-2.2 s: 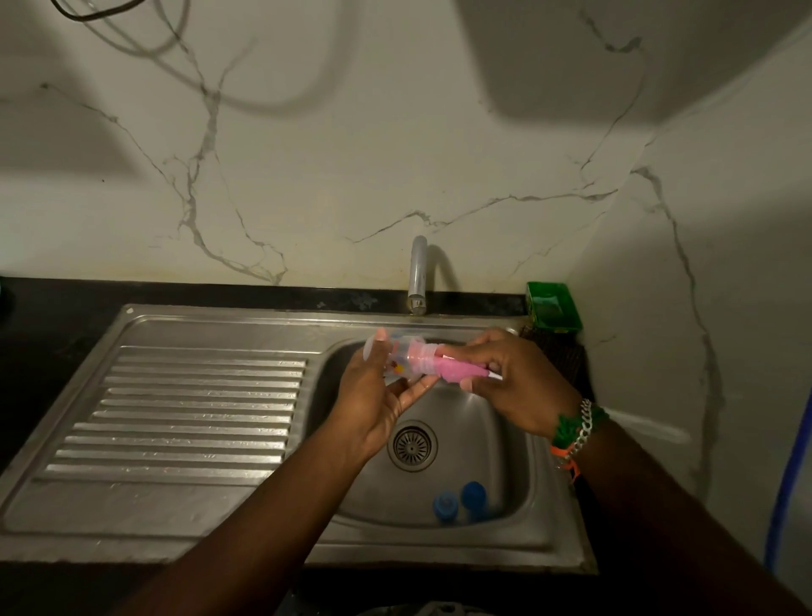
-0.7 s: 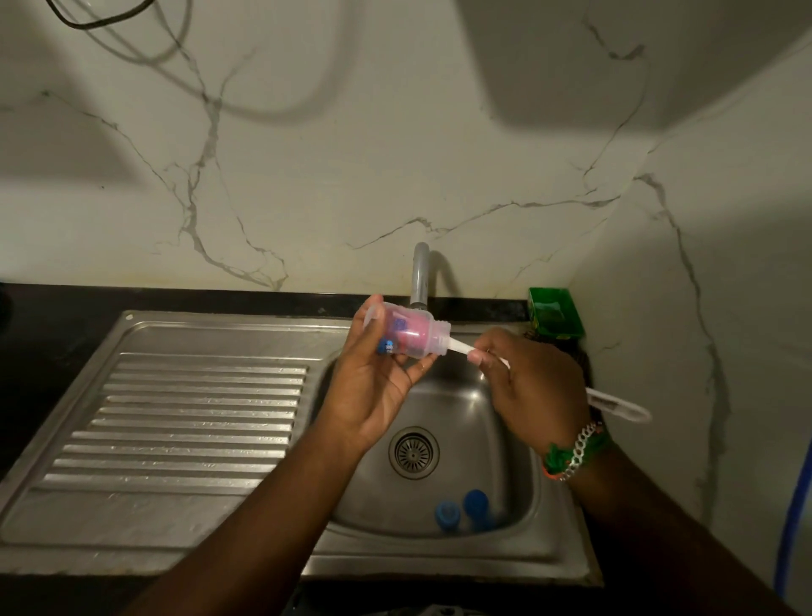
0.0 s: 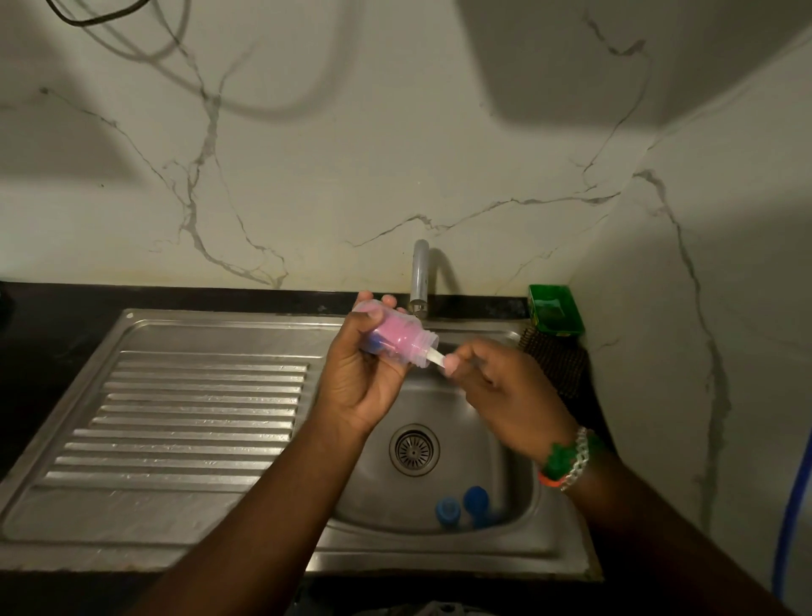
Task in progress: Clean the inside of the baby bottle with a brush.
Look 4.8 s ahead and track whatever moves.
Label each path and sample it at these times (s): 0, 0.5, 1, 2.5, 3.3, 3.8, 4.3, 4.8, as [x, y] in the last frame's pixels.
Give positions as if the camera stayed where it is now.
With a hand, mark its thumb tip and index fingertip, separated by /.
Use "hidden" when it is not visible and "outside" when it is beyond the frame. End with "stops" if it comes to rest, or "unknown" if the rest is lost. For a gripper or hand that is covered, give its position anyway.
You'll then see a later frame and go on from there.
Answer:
clear plastic baby bottle: [397, 334] [405, 348] [380, 326] [401, 337] [389, 328] [402, 330] [392, 327] [402, 331]
pink sponge bottle brush with white handle: [439, 359] [444, 372] [439, 359] [454, 355] [447, 353] [441, 357] [459, 353] [452, 361]
left hand: [396, 319]/[384, 298] [400, 326]/[385, 306] [382, 303]/[366, 299] [400, 312]/[391, 313] [385, 301]/[375, 303] [400, 301]/[383, 304] [388, 299]/[376, 301] [394, 305]/[386, 293]
right hand: [445, 359]/[451, 382] [452, 359]/[448, 391] [461, 353]/[465, 385] [452, 353]/[464, 365] [455, 355]/[463, 370] [448, 355]/[450, 374] [468, 358]/[473, 365] [467, 346]/[463, 378]

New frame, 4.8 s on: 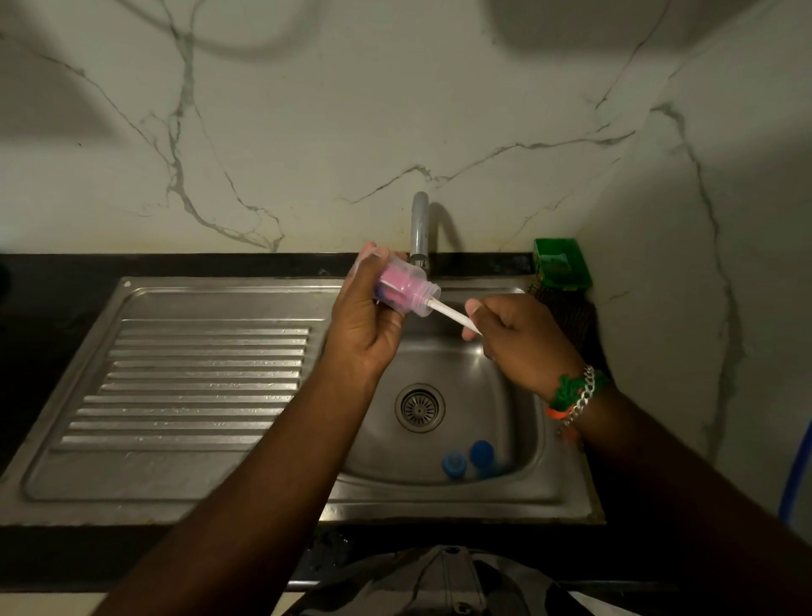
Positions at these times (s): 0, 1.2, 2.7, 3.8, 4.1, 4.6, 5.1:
clear plastic baby bottle: [401, 286] [403, 291] [394, 202] [377, 252] [374, 260] [388, 281] [366, 278]
pink sponge bottle brush with white handle: [453, 314] [455, 318] [451, 216] [456, 279] [453, 289] [470, 302] [468, 314]
left hand: [391, 258]/[383, 247] [398, 283]/[392, 258] [401, 179]/[381, 165] [380, 233]/[360, 208] [373, 242]/[358, 222] [392, 265]/[377, 247] [364, 258]/[347, 246]
right hand: [469, 298]/[466, 331] [470, 306]/[472, 344] [460, 205]/[459, 228] [456, 279]/[469, 293] [460, 292]/[472, 298] [433, 301]/[448, 301] [449, 309]/[433, 285]

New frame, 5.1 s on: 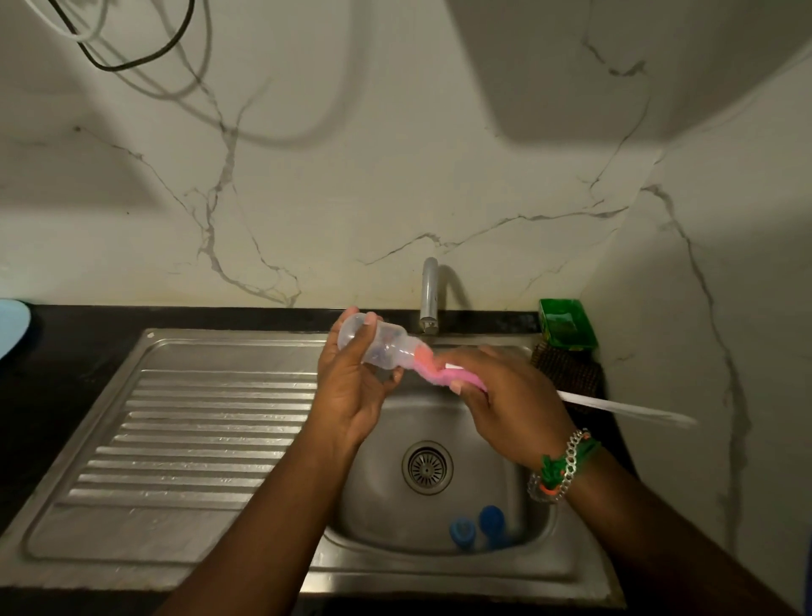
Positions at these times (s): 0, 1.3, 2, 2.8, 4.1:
clear plastic baby bottle: [379, 342] [402, 348] [393, 339] [418, 317] [433, 325]
pink sponge bottle brush with white handle: [476, 380] [496, 410] [499, 368] [492, 354] [505, 324]
left hand: [379, 324]/[362, 311] [425, 350]/[399, 310] [392, 345]/[383, 320] [417, 304]/[422, 306] [414, 315]/[441, 309]
right hand: [457, 374]/[442, 351] [450, 366]/[436, 366] [485, 334]/[469, 330] [461, 335]/[456, 320] [478, 309]/[474, 285]

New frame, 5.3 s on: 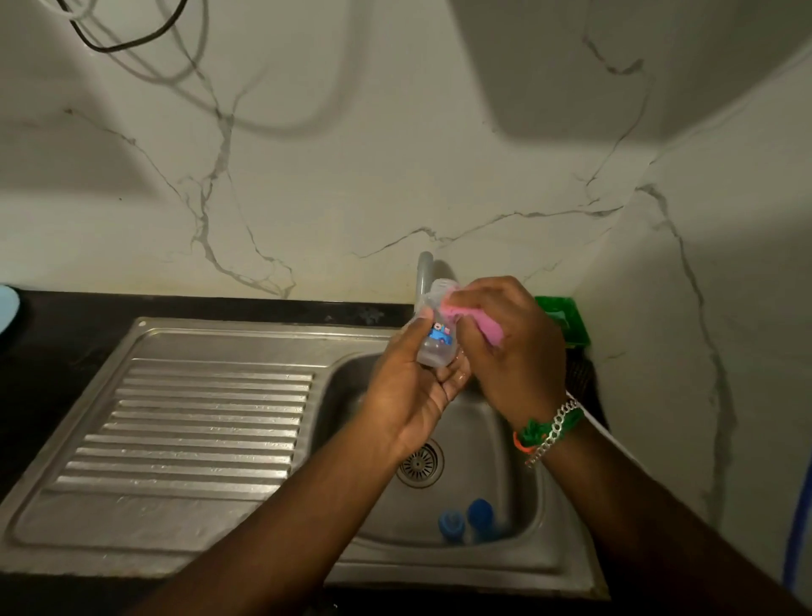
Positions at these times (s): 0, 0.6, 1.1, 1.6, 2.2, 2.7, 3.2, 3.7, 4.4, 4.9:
clear plastic baby bottle: [438, 325] [440, 326] [426, 326] [432, 324] [431, 334] [432, 333] [444, 342] [443, 338] [432, 324] [424, 322]
pink sponge bottle brush with white handle: [486, 325] [492, 321] [480, 354] [480, 366] [487, 354] [489, 361] [487, 329] [493, 327] [479, 356] [473, 362]
left hand: [429, 312]/[449, 315] [429, 313]/[445, 323] [424, 312]/[448, 320] [429, 316]/[449, 322] [428, 310]/[463, 327] [435, 319]/[456, 322] [445, 321]/[468, 329] [436, 311]/[463, 324] [420, 303]/[452, 319] [408, 294]/[447, 312]
right hand: [462, 316]/[447, 299] [470, 316]/[458, 289] [450, 332]/[435, 314] [448, 350]/[433, 339] [453, 343]/[439, 330] [463, 348]/[451, 336] [466, 316]/[451, 298] [461, 328]/[446, 311] [451, 338]/[433, 320] [455, 341]/[438, 325]

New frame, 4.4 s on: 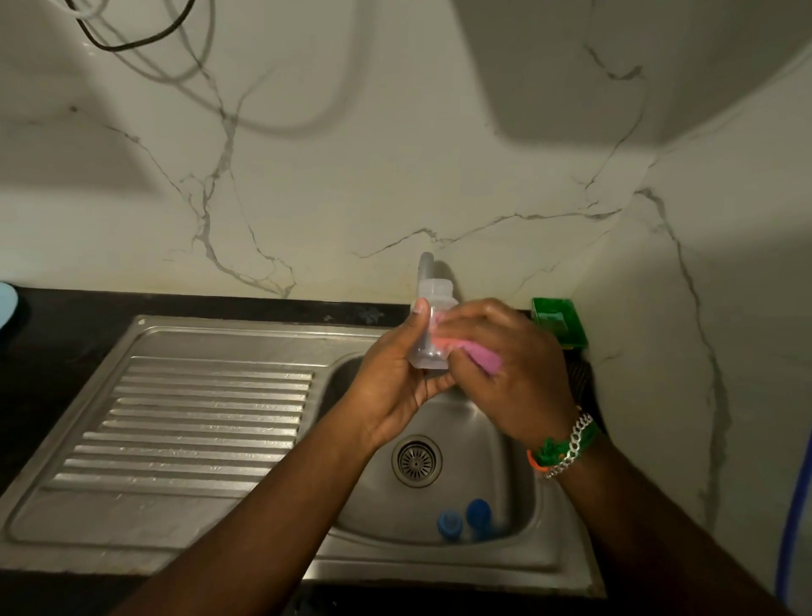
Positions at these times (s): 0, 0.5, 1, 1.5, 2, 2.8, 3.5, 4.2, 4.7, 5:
clear plastic baby bottle: [433, 324] [425, 322] [424, 323] [431, 329] [426, 333] [424, 327] [418, 322] [414, 315] [419, 317] [416, 305]
pink sponge bottle brush with white handle: [480, 354] [472, 362] [480, 352] [483, 335] [477, 341] [483, 354] [468, 350] [482, 316] [475, 313] [485, 302]
left hand: [421, 303]/[452, 319] [409, 294]/[447, 312] [419, 299]/[457, 316] [417, 296]/[457, 317] [423, 300]/[461, 330] [415, 293]/[457, 311] [414, 291]/[449, 315] [409, 285]/[436, 305] [415, 287]/[441, 307] [417, 296]/[435, 295]
right hand: [451, 336]/[434, 319] [456, 339]/[439, 324] [461, 336]/[443, 319] [458, 329]/[444, 308] [454, 334]/[441, 317] [462, 345]/[454, 326] [448, 332]/[451, 312] [455, 304]/[465, 312] [448, 293]/[453, 297] [461, 298]/[455, 289]

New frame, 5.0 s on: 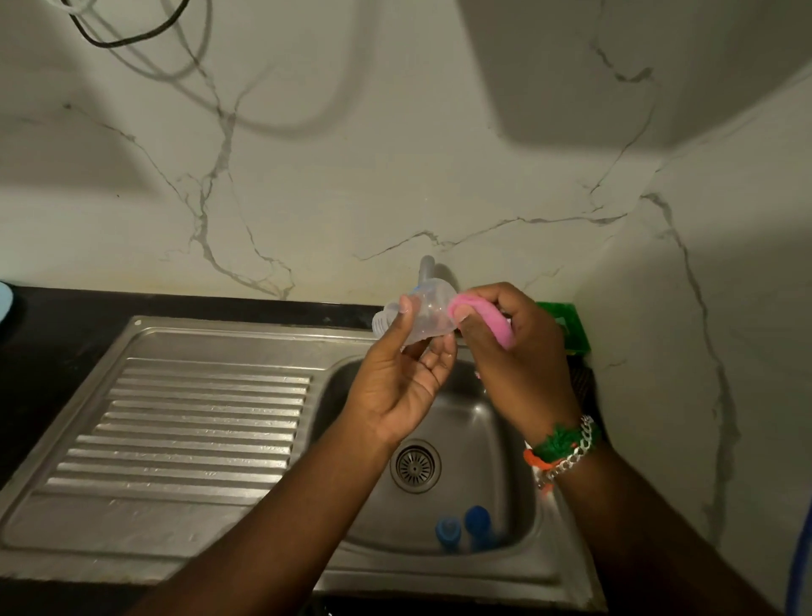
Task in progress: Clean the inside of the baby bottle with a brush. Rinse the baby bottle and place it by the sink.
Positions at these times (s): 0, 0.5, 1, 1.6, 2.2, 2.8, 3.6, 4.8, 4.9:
clear plastic baby bottle: [417, 312] [434, 335] [430, 385] [418, 360] [408, 354] [410, 347] [418, 350] [409, 355] [409, 356]
pink sponge bottle brush with white handle: [491, 319] [505, 348] [563, 427] [553, 398] stops
left hand: [419, 304]/[438, 302] [426, 324]/[449, 324] [443, 372]/[437, 376] [430, 376]/[419, 348] [415, 356]/[414, 335] [402, 340]/[410, 331] [395, 330]/[420, 332] [397, 336]/[420, 351] [397, 336]/[417, 351]
right hand: [465, 307]/[459, 298] [492, 333]/[476, 320] [556, 435]/[557, 427] [457, 349]/[443, 311] [442, 356]/[427, 337] [420, 360]/[415, 336] [435, 379]/[428, 347] [408, 355]/[412, 366] [407, 350]/[406, 362]

